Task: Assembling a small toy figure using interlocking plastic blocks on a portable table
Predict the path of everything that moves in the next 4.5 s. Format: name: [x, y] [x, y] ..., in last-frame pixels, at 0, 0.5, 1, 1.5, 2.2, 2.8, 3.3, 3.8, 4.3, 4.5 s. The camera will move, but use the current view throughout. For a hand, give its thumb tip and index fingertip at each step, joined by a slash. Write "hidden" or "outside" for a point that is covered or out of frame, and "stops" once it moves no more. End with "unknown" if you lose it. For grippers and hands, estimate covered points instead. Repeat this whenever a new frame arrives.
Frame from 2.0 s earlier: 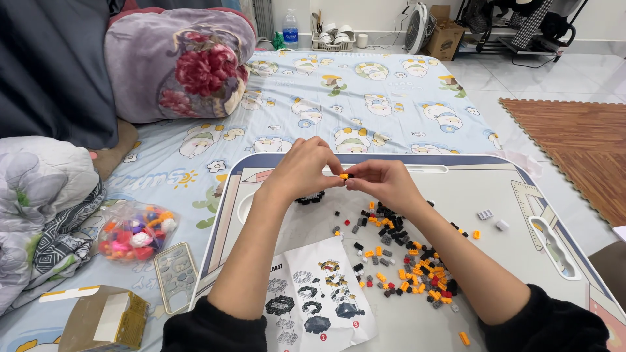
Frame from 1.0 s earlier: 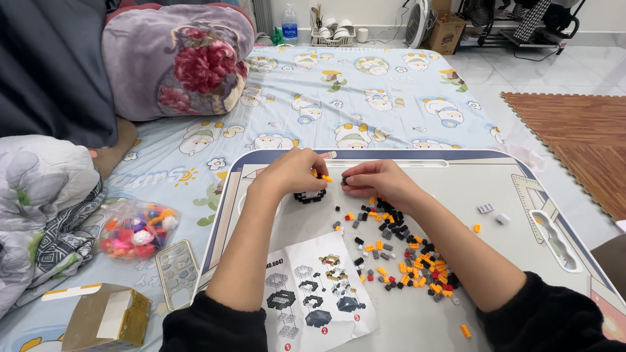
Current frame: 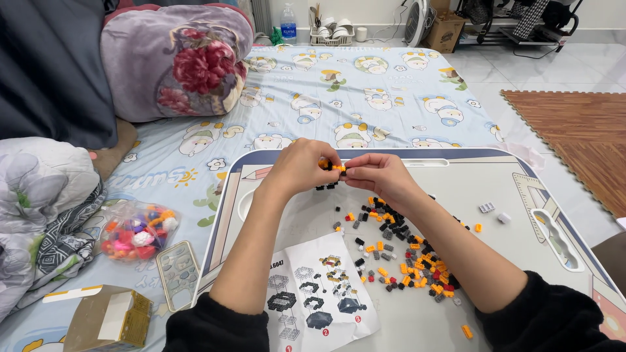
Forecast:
black and orange block figure: [328, 173] [335, 170] [332, 177] [313, 183] stops
paper instruction sheet: [316, 294] [316, 294] [316, 294] [316, 294] [316, 294] [316, 294] [316, 294] [316, 294] [308, 292] [315, 275]
small orange brick: [339, 168] [346, 171] [342, 170] [330, 176] stops
left hand: [338, 175]/[336, 171] [343, 175]/[344, 176] [340, 174]/[341, 172] [319, 160]/[325, 163] [322, 176]/[324, 165] [322, 175]/[323, 165] [327, 188]/[323, 162] [318, 196]/[324, 162] [309, 149]/[306, 134] [321, 175]/[305, 174]
right hand: [348, 173]/[345, 167] [350, 173]/[353, 164] [350, 169]/[350, 165] [343, 187]/[341, 169] [335, 186]/[332, 176] [335, 186]/[333, 176] [348, 169]/[345, 160] [348, 181]/[348, 177] [323, 248]/[306, 218] [327, 225]/[318, 213]

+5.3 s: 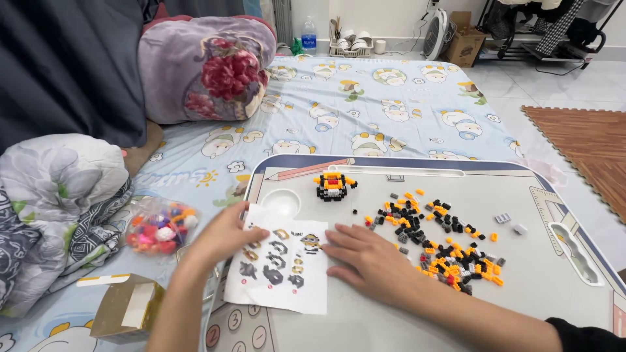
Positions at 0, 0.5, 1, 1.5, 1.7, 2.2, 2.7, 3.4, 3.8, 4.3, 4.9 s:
paper instruction sheet: [279, 260] [298, 259] stops
pile of loose plastic blocks: [435, 241] [438, 241] [425, 238] [429, 221] [427, 231] [437, 228] [431, 234] [422, 241] stops
left hand: [267, 234]/[247, 203] [290, 241]/[304, 224] [298, 189]/[322, 168] [313, 135]/[345, 130] [310, 138]/[340, 136] [299, 136]/[337, 134] [309, 136]/[330, 133] [313, 138]/[331, 134] [327, 143]/[343, 141] [347, 156]/[364, 159] [342, 161]/[362, 163]
right hand: [329, 272]/[323, 247] [353, 231]/[348, 221] [402, 339]/[373, 306] [390, 271]/[375, 251] [380, 257]/[364, 213] [361, 248]/[345, 217] [373, 275]/[354, 238] [294, 278]/[277, 246] [307, 286]/[289, 252] [400, 220]/[396, 225] [392, 224]/[392, 223]

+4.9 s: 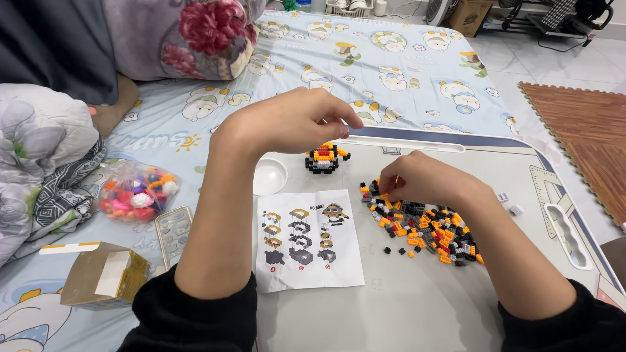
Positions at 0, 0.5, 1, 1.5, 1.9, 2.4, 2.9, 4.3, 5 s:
small black block: hidden hidden hidden hidden hidden [381, 227] [379, 132] [374, 150] [374, 151]
left hand: [339, 129]/[361, 132] [350, 142]/[368, 148] [376, 175]/[369, 175] [360, 164]/[365, 163] [357, 156]/[359, 149] [349, 152]/[353, 145] [369, 132]/[370, 122] [370, 163]/[366, 153] [371, 165]/[366, 156]
right hand: [388, 202]/[388, 200] [389, 186]/[388, 190] [374, 178]/[382, 172] [398, 215]/[398, 216] [398, 251]/[399, 244] [391, 234]/[384, 232] [384, 137]/[378, 129] [379, 151]/[370, 147] [380, 153]/[371, 150]

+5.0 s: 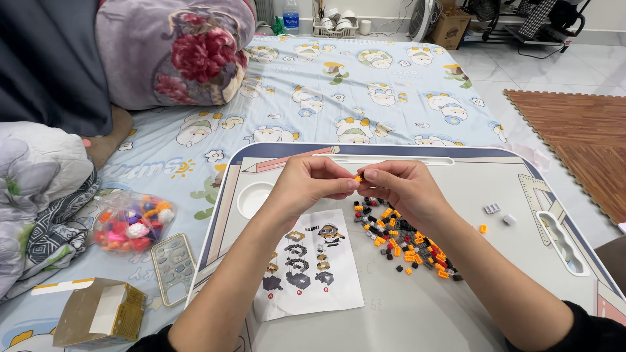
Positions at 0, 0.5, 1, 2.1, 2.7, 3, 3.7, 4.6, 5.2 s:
small orange block: [358, 179] [358, 179] [358, 181] [354, 158] [357, 169] [348, 191] [335, 195] [344, 201] [349, 204]
left hand: [358, 187]/[354, 178] [357, 189]/[353, 180] [357, 191]/[352, 179] [361, 153]/[359, 159] [363, 161]/[360, 167] [354, 183]/[350, 191] [341, 188]/[337, 193] [349, 193]/[346, 198] [352, 201]/[356, 190]
right hand: [367, 174]/[359, 171] [366, 174]/[359, 173] [365, 176]/[360, 172] [367, 158]/[365, 142] [364, 163]/[365, 150] [350, 200]/[348, 179] [349, 201]/[365, 201] [328, 296]/[313, 272] [375, 228]/[374, 219]

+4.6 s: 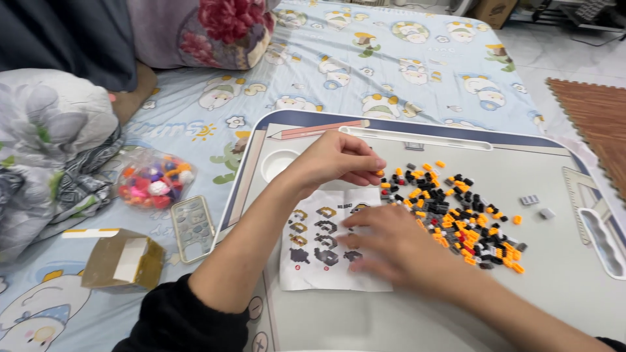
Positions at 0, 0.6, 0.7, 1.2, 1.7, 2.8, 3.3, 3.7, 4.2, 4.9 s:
small orange block: [379, 173] [384, 176] [385, 176] hidden hidden [399, 166] [398, 166] [398, 167] [395, 173] [391, 183]
left hand: [387, 164]/[382, 170] [388, 173]/[392, 163] [390, 170]/[392, 166] [401, 181]/[406, 171] [396, 184]/[396, 177] [403, 182]/[396, 158] [402, 181]/[394, 160] [403, 182]/[394, 160] [396, 192]/[396, 171] [398, 175]/[399, 173]
right hand: [352, 266]/[339, 242] [405, 205]/[403, 197] [413, 193]/[403, 195] [417, 189]/[415, 191] [414, 178]/[409, 163] [406, 162]/[398, 163] [404, 161]/[398, 163] [404, 162]/[399, 164] [397, 179]/[398, 168] [404, 177]/[400, 166]

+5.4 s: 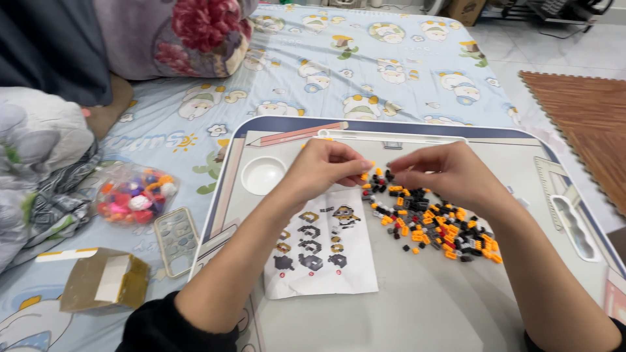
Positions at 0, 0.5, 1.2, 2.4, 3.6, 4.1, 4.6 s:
right hand: [397, 181]/[391, 166] [400, 206]/[395, 207] [389, 207]/[385, 210] [375, 211]/[375, 208] [375, 216]/[371, 216] [385, 198]/[379, 184] [392, 180]/[385, 166]

